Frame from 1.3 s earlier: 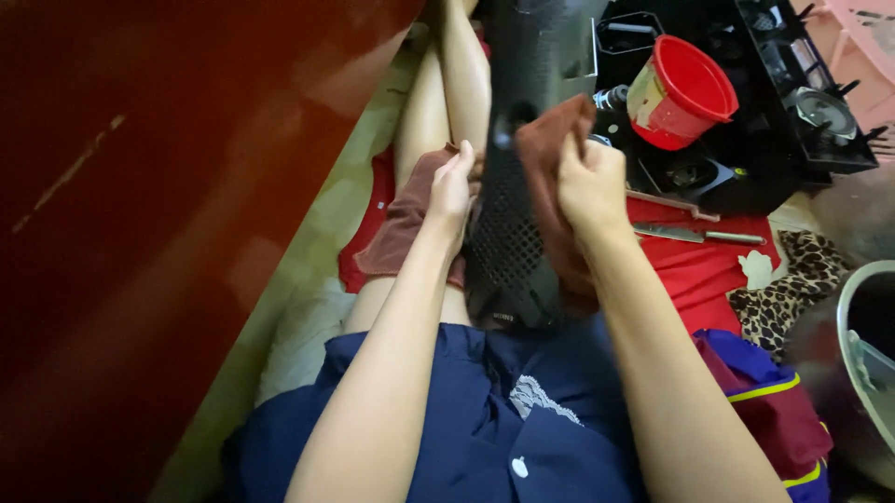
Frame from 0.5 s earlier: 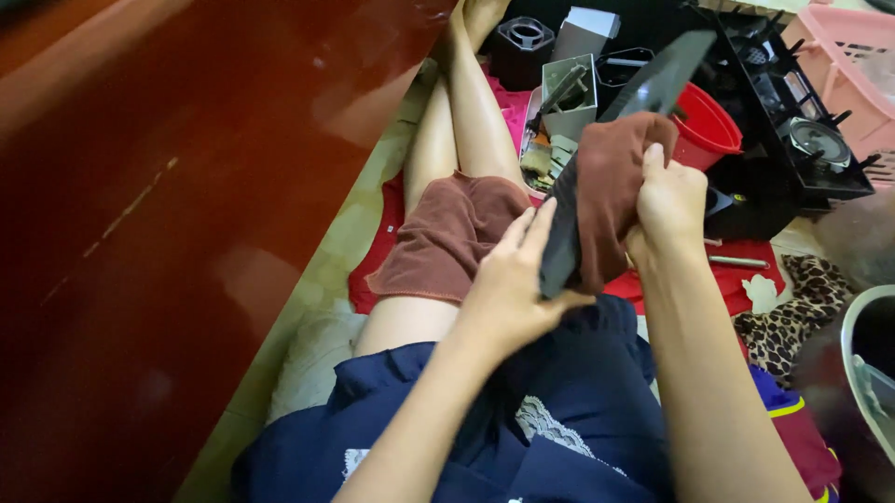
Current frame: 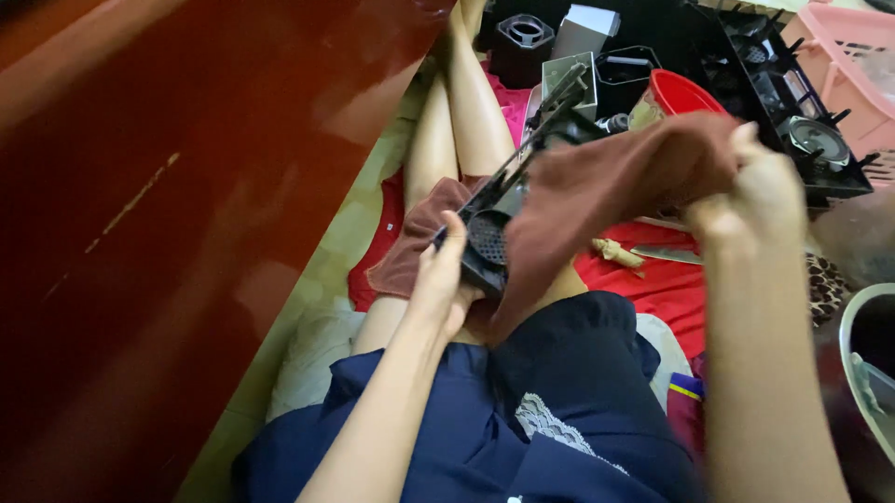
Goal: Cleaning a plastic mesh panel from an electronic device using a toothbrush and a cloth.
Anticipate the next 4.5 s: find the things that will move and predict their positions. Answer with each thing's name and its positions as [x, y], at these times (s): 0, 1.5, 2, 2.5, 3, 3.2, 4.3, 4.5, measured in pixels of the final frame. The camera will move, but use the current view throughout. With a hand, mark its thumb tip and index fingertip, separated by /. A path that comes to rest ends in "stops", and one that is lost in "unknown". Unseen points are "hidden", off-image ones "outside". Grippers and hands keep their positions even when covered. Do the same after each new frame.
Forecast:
brown cloth: [587, 189] [491, 225] [491, 219] [520, 230] [499, 229] [497, 233] [533, 252] [579, 204]
left hand: [451, 215]/[483, 224] [433, 196]/[435, 222] [436, 207]/[443, 211] [440, 200]/[451, 204] [445, 197]/[458, 202] [445, 201]/[461, 205] [450, 205]/[468, 209] [446, 212]/[472, 213]
right hand: [748, 125]/[719, 127] [459, 279]/[476, 261] [498, 280]/[475, 256] [528, 196]/[524, 198] [474, 322]/[513, 306] [490, 313]/[503, 293] [534, 222]/[540, 217] [669, 143]/[646, 159]

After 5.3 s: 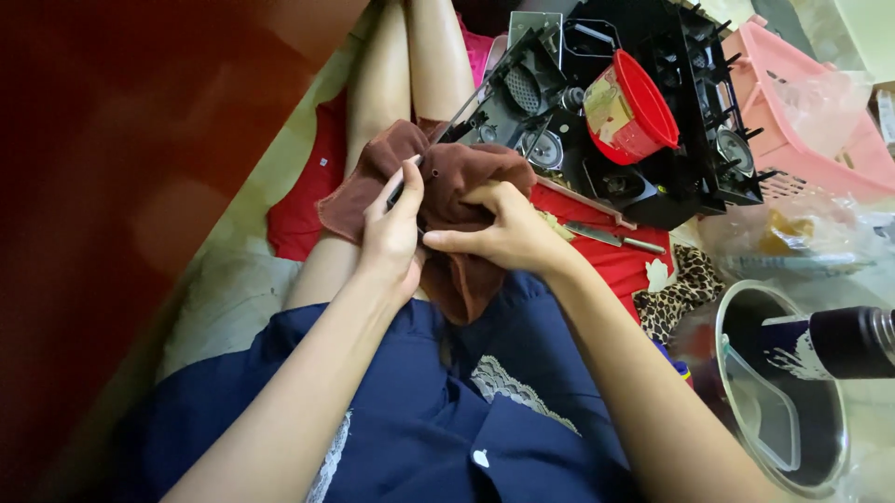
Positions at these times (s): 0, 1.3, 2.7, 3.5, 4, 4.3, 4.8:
black plastic mesh panel: [487, 129] [491, 126] [458, 196] [457, 184] [446, 196] stops
brown cloth: [454, 193] [427, 198] [510, 147] [501, 166] [498, 178] stops
left hand: [415, 156]/[419, 153] [372, 143]/[393, 142] [367, 174]/[394, 183] [363, 162]/[383, 173] [345, 154]/[373, 166] [349, 157]/[377, 172] [345, 157]/[371, 172]
right hand: [439, 250]/[450, 228] [418, 264]/[421, 253] [500, 134]/[549, 84] [462, 148]/[497, 106] [460, 154]/[476, 160] [459, 208]/[486, 174] [436, 175]/[477, 158]

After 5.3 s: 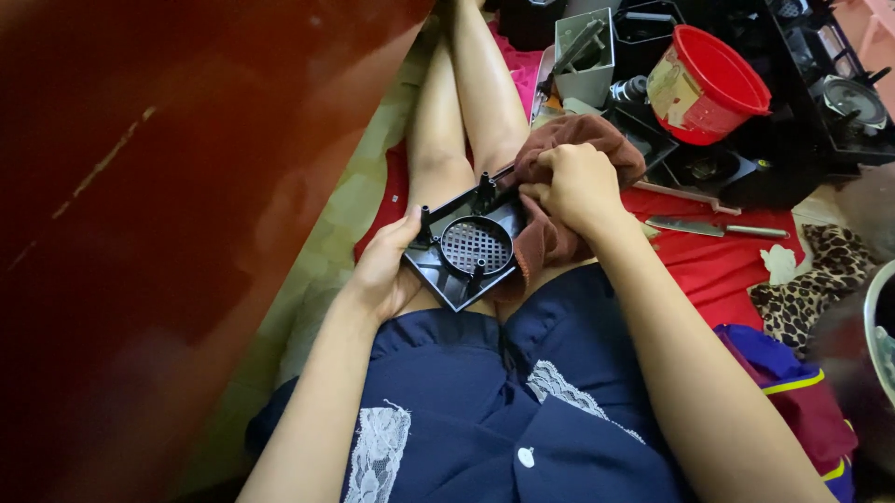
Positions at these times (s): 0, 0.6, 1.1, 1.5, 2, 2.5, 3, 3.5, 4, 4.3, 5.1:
black plastic mesh panel: [510, 218] [507, 218] [490, 262] [522, 217] [545, 203] [545, 203] [544, 203] [537, 208] [534, 149] [535, 106] [531, 145]
brown cloth: [562, 189] [557, 195] [576, 201] [521, 224] [520, 256] [520, 258] [531, 210] [603, 178] [578, 227] [578, 219] [613, 167]
left hand: [415, 209]/[439, 211] [414, 207]/[437, 208] [425, 216]/[451, 213] [429, 208]/[447, 201] [423, 208]/[444, 202] [422, 208]/[446, 204] [422, 208]/[443, 203] [421, 210]/[442, 208] [382, 194]/[433, 207] [511, 204]/[519, 201] [528, 161]/[522, 191]
right hand: [526, 191]/[538, 183] [527, 206]/[547, 204] [683, 147]/[668, 170] [528, 158]/[546, 141] [489, 225]/[516, 216] [482, 232]/[520, 231] [554, 179]/[562, 196] [618, 166]/[642, 135] [642, 200]/[646, 201] [646, 178]/[643, 189] [635, 152]/[626, 170]

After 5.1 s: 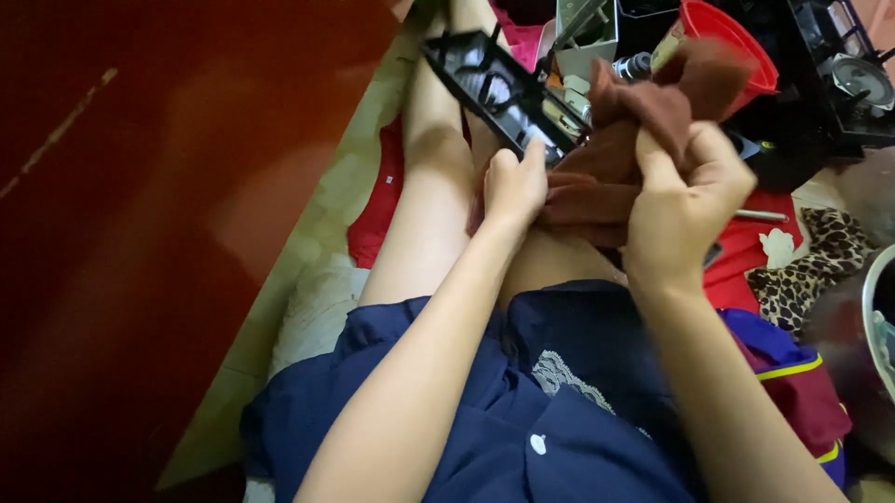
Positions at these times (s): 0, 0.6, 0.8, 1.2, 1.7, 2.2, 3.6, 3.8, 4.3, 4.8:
black plastic mesh panel: [538, 126] [496, 153] [493, 151] [489, 153] [491, 153] [490, 151] [494, 154] [490, 156] [492, 142] [489, 146]
brown cloth: [629, 147] [540, 198] [537, 174] [545, 178] [554, 177] [541, 186] [532, 263] [537, 256] [553, 250] [543, 255]
left hand: [535, 141]/[527, 173] [462, 130]/[478, 151] [465, 130]/[475, 151] [465, 133]/[465, 154] [461, 135]/[465, 154] [465, 126]/[466, 150] [459, 142]/[468, 155] [456, 141]/[461, 155] [515, 124]/[491, 146] [527, 124]/[483, 133]
right hand: [653, 131]/[642, 149] [560, 192]/[589, 122] [486, 279]/[519, 171] [491, 259]/[542, 183] [502, 229]/[505, 220] [506, 236]/[523, 220] [536, 227]/[563, 162] [507, 261]/[541, 151] [521, 240]/[522, 188] [509, 229]/[515, 193]

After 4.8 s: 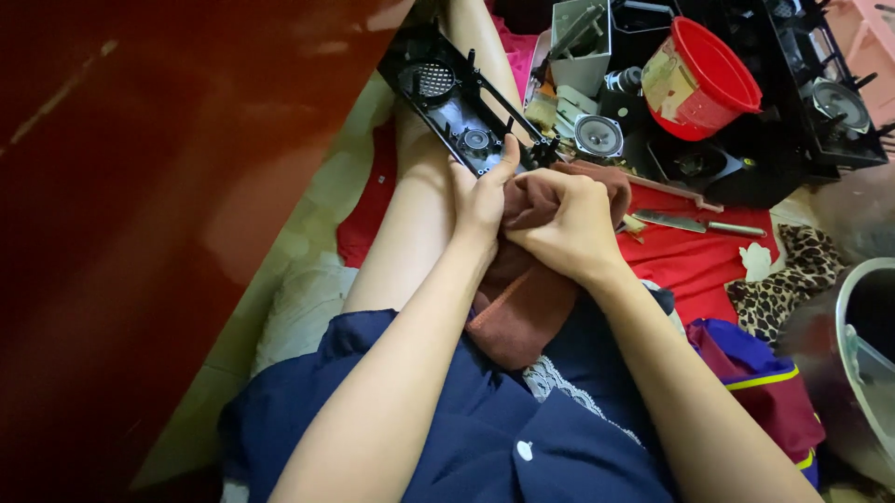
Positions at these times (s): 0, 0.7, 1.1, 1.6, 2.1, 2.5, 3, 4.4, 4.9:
brown cloth: [538, 258] [798, 150] [539, 195] [544, 198] [546, 200] [536, 196] [545, 207] [566, 222] [555, 228]
left hand: [530, 129]/[483, 135] [512, 162]/[448, 152] [491, 182]/[465, 149] [494, 178]/[474, 137] [493, 182]/[467, 142] [481, 179]/[464, 137] [480, 183]/[462, 142] [497, 179]/[457, 145] [498, 179]/[447, 154]
right hand: [506, 231]/[513, 196] [869, 91]/[793, 62] [527, 203]/[574, 161] [562, 194]/[581, 184] [558, 196]/[579, 163] [558, 192]/[584, 185] [564, 201]/[587, 178] [556, 231]/[580, 203] [578, 229]/[588, 186]

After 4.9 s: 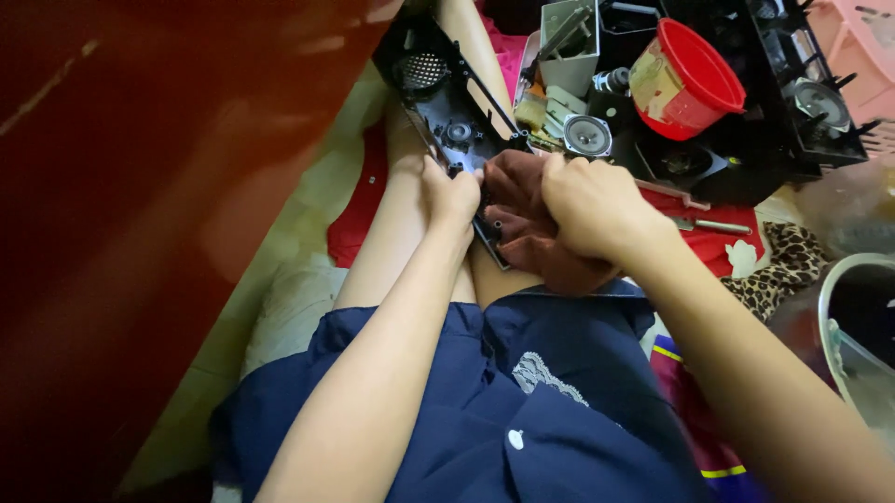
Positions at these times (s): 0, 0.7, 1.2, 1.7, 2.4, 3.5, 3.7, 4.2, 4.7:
black plastic mesh panel: [468, 142] [470, 143] [480, 138] [472, 133] [482, 127] stops
brown cloth: [538, 224] [542, 230] [544, 235] [556, 201] [543, 186] [558, 192] [559, 192] [548, 188] [552, 185]
left hand: [481, 176]/[431, 152] [466, 186]/[436, 150] [468, 182]/[446, 144] [475, 172]/[463, 147] [492, 155]/[459, 129] [476, 167]/[442, 137] stops
right hand: [560, 225]/[569, 182] [552, 183]/[542, 184] [542, 235]/[539, 180] [546, 173]/[616, 96] [552, 171]/[568, 175] [547, 189]/[561, 166] [552, 180]/[571, 166] [534, 167]/[570, 170] [543, 155]/[577, 160]

